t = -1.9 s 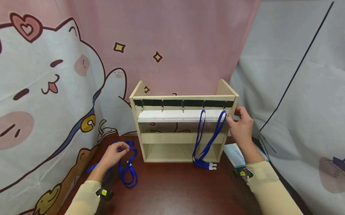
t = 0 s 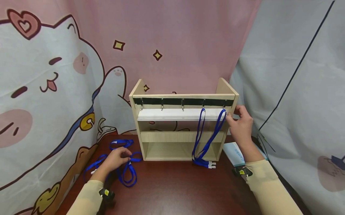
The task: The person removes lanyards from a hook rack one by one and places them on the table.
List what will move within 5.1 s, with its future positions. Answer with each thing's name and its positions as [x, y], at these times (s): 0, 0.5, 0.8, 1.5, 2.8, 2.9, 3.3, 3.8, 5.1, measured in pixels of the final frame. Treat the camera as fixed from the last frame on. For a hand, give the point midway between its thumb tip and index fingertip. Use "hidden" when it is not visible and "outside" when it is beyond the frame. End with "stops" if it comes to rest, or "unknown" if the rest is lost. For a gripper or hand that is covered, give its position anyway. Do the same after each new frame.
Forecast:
blue lanyard with white clip: [198, 139] [198, 139] [198, 139] [198, 139] [198, 141] [198, 141] [200, 141] [204, 139] [173, 138]
left hand: [134, 157] [134, 152] [139, 146] [184, 131] [208, 111] [208, 111] [208, 112] [210, 110] [179, 97]

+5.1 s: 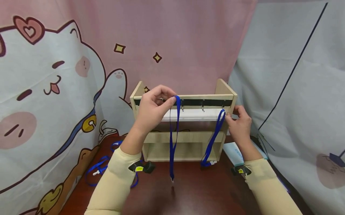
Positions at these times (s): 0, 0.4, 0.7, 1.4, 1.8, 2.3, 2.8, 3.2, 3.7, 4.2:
blue lanyard with white clip: [174, 137] [163, 134] [155, 135] [144, 136] [148, 142] [152, 152] [155, 163] [156, 172] [156, 177] [157, 179]
left hand: [179, 98] [166, 97] [157, 97] [145, 101] [148, 107] [152, 118] [153, 130] [152, 139] [150, 146] [157, 153]

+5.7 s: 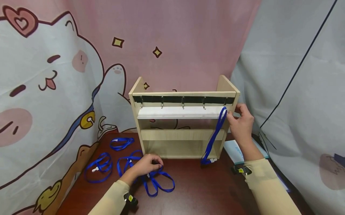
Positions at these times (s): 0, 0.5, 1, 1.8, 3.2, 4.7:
blue lanyard with white clip: [157, 180] [159, 180] [163, 195] stops
left hand: [166, 167] [166, 166] [166, 163] [172, 154] [228, 110] [232, 111]

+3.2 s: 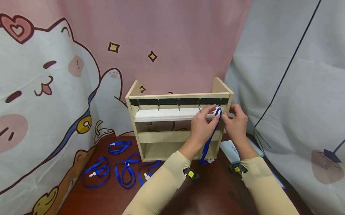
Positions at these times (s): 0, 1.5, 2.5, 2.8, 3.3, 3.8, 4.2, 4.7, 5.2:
blue lanyard with white clip: [209, 140] [212, 141] [207, 142] [196, 141] [187, 130] [173, 136] [174, 135] [187, 141] [189, 155]
left hand: [222, 110] [226, 111] [220, 100] [207, 98] [194, 96] [180, 94] [181, 101] [194, 110] [197, 121]

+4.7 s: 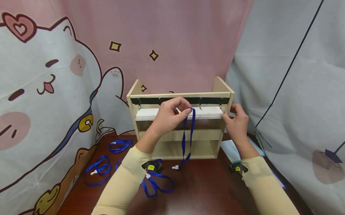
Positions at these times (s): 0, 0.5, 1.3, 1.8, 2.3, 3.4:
blue lanyard with white clip: [188, 140] [189, 154] [194, 172] [194, 177] [193, 179] [194, 180]
left hand: [194, 109] [198, 120] [195, 144] [189, 155] [189, 163] [193, 173]

